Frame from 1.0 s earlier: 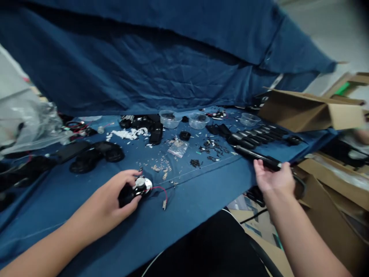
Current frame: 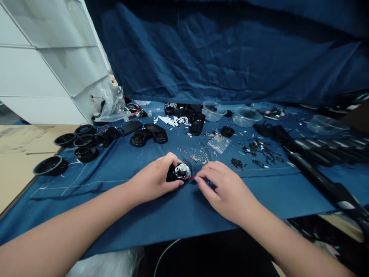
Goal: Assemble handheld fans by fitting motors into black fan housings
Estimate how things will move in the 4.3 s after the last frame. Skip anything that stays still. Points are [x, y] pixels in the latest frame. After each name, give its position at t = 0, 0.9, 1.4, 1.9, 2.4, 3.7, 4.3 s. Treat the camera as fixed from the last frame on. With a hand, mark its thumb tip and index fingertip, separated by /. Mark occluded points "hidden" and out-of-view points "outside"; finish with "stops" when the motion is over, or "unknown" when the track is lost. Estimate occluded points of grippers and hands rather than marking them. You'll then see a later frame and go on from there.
black fan housing with motor and wires: [180, 172] [177, 172] [177, 174] [181, 173] [181, 173] [183, 172] [192, 196]
black plastic fan handle shell: hidden hidden hidden hidden hidden [235, 189] [238, 196]
left hand: [181, 182]/[177, 169] [175, 187]/[184, 161] [169, 181]/[181, 166] [170, 174]/[176, 170] [166, 177]/[170, 170] [187, 182]/[179, 167] [191, 214]/[194, 186]
right hand: [199, 178]/[198, 183] [184, 218]/[172, 218] [215, 144]/[213, 148] [199, 150]/[200, 149] [184, 117]/[189, 112] [240, 207]/[227, 198] [237, 208]/[228, 181]

